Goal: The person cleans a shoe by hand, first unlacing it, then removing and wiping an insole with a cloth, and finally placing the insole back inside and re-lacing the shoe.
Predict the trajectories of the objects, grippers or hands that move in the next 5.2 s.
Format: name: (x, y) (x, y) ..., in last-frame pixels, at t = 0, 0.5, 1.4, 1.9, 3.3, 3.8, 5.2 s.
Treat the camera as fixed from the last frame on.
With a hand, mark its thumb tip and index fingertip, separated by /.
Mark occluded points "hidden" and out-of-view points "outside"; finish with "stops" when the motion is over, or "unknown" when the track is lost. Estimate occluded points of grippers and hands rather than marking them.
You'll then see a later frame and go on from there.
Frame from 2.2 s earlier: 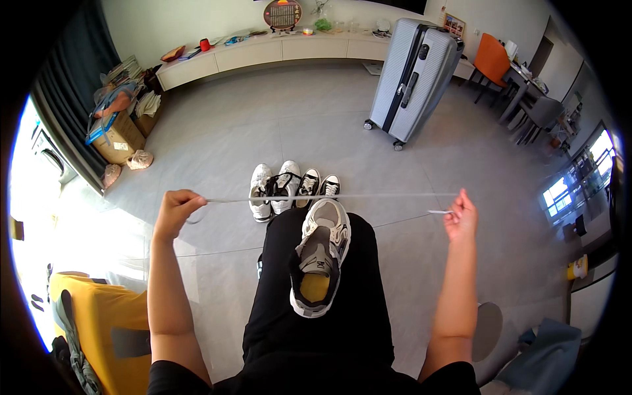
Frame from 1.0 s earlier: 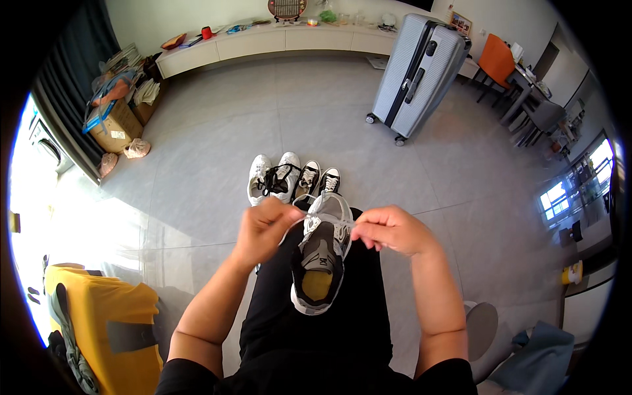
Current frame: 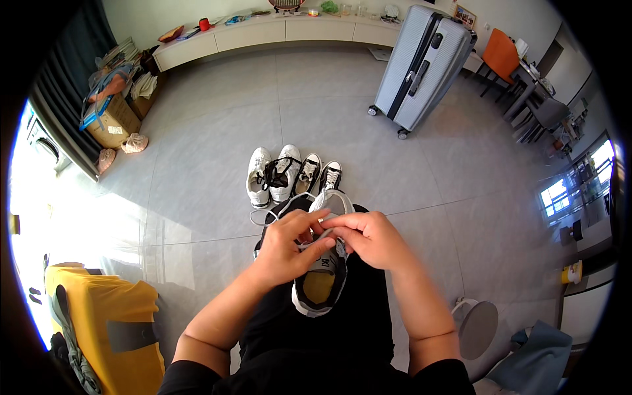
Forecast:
grey and white sneaker: (322, 257) (328, 260) (322, 259) (322, 257) (328, 257) (337, 258) (314, 249)
light grey shoelace: (316, 217) (306, 213) (302, 210) (302, 208) (308, 210) (318, 222) (341, 232)
left hand: (328, 233)/(327, 214) (305, 232)/(302, 227) (305, 235)/(304, 231) (310, 232)/(311, 229) (315, 253)/(310, 244) (317, 260)/(310, 262) (290, 246)/(285, 249)
right hand: (335, 229)/(329, 226) (346, 275)/(345, 249) (325, 271)/(329, 241) (316, 269)/(326, 240) (342, 240)/(344, 239) (358, 251)/(365, 257) (461, 230)/(462, 232)

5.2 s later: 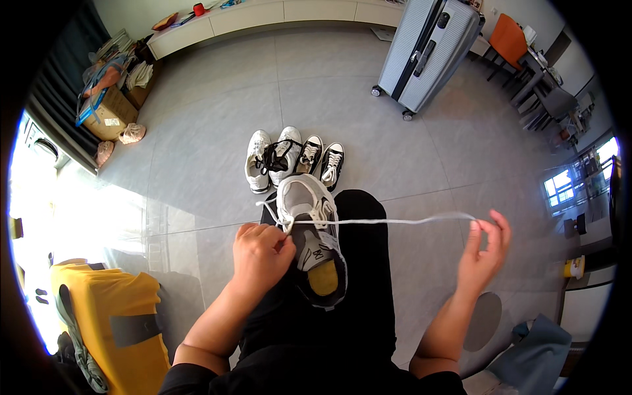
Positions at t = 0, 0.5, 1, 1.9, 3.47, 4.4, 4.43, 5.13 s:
grey and white sneaker: (311, 242) (321, 250) (321, 250) (321, 250) (321, 250) outside outside (331, 269)
light grey shoelace: (341, 222) (321, 225) (319, 226) (326, 229) (332, 226) (351, 150) (351, 151) (317, 207)
left hand: (287, 237)/(281, 241) (342, 301)/(345, 275) (330, 286)/(327, 281) (314, 239)/(291, 214) (236, 165)/(240, 162) unknown
right hand: (471, 224)/(472, 226) (347, 290)/(350, 282) (334, 278)/(336, 273) (366, 210)/(353, 217) (463, 149)/(447, 146) unknown

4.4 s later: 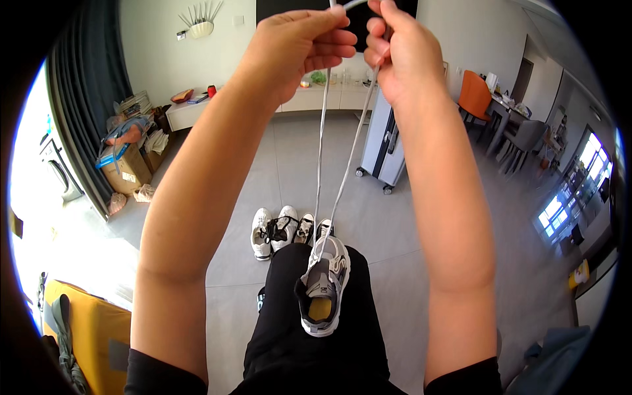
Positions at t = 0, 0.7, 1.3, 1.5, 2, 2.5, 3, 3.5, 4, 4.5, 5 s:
light grey shoelace: (320, 186) (311, 242) (304, 230) (325, 232) (324, 237) (323, 239) (321, 238) (321, 238) (323, 239) (355, 277) (332, 262)
left hand: (338, 9)/(345, 24) (301, 224)/(303, 215) (228, 188)/(226, 179) (314, 246)/(312, 242) (328, 267)/(326, 264) (324, 270)/(318, 273) (325, 271)/(321, 272) (329, 269)/(326, 270) (328, 268)/(327, 265) (323, 269)/(324, 263) (322, 264)/(318, 243)
right hand: (389, 4)/(371, 10) (327, 213)/(315, 220) (319, 269)/(334, 239) (327, 277)/(341, 251) (341, 272)/(339, 262) (341, 272)/(339, 264) (342, 271)/(340, 263) (341, 267)/(341, 260) (349, 258)/(346, 258) (474, 258)/(471, 256) (343, 267)/(341, 259)

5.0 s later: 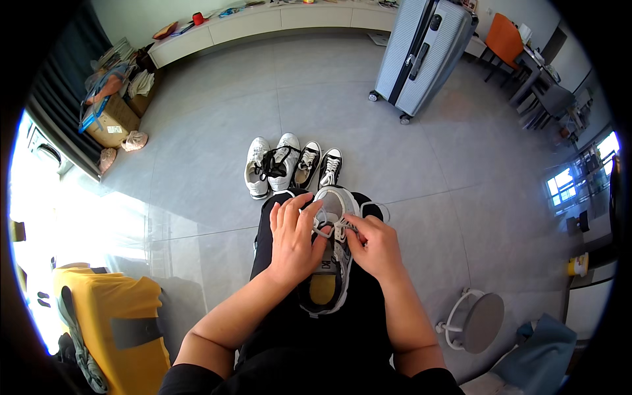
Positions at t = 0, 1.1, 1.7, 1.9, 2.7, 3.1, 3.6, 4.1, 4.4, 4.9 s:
grey and white sneaker: (329, 251) (327, 250) (327, 250) (325, 250) (326, 250) (326, 251) (326, 251) (325, 251) (331, 253) (313, 254)
light grey shoelace: (338, 226) (332, 224) (327, 225) (319, 225) (319, 226) (315, 230) (314, 230) (311, 230) (329, 232) (311, 230)
left hand: (324, 228)/(318, 201) (315, 217)/(305, 231) (309, 221)/(310, 225) (302, 223)/(304, 225) (303, 228)/(305, 222) (301, 233)/(299, 232) (302, 238)/(299, 236) (294, 231)/(292, 232) (306, 236)/(304, 238) (291, 236)/(285, 236)
right hand: (351, 230)/(350, 220) (355, 231)/(358, 217) (345, 227)/(348, 225) (339, 228)/(343, 225) (338, 230)/(342, 226) (332, 234)/(338, 230) (331, 235)/(338, 233) (330, 234)/(339, 234) (352, 235)/(358, 236) (334, 236)/(334, 241)

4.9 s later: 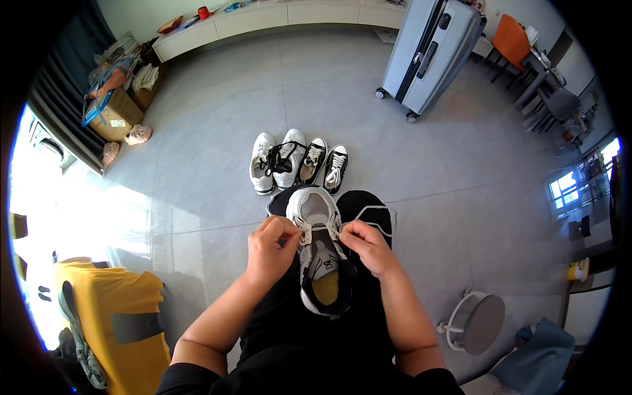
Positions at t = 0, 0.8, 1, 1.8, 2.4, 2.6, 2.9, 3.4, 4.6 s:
grey and white sneaker: (320, 252) (319, 251) (320, 253) (325, 248) (333, 251) stops
light grey shoelace: (319, 228) (312, 230) (318, 233) (328, 224) (339, 227) (339, 225) (338, 223) (343, 224) (347, 224)
left hand: (299, 234)/(292, 233) (306, 234)/(299, 232) (310, 239)/(302, 237) (295, 221)/(293, 216) (313, 223)/(312, 216) (316, 224)/(315, 215) (322, 227)/(321, 215) (328, 236)/(335, 219) (338, 225)/(329, 226)
right hand: (342, 235)/(342, 239) (321, 233)/(325, 229) (328, 243)/(334, 237) (352, 222)/(355, 223) (362, 233)/(361, 235) (362, 233)/(362, 229) (357, 230)/(358, 228) (363, 224)/(370, 228) (357, 222)/(361, 221)

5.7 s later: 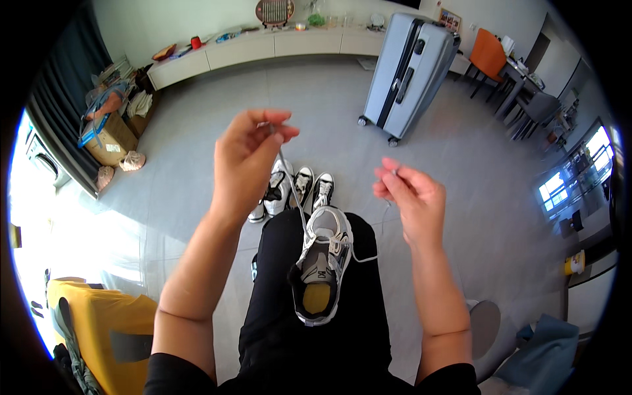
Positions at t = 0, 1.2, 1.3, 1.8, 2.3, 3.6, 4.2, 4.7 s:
light grey shoelace: (324, 239) (329, 101) (338, 100) (310, 145) (324, 239) (318, 231) (317, 245) (337, 123)

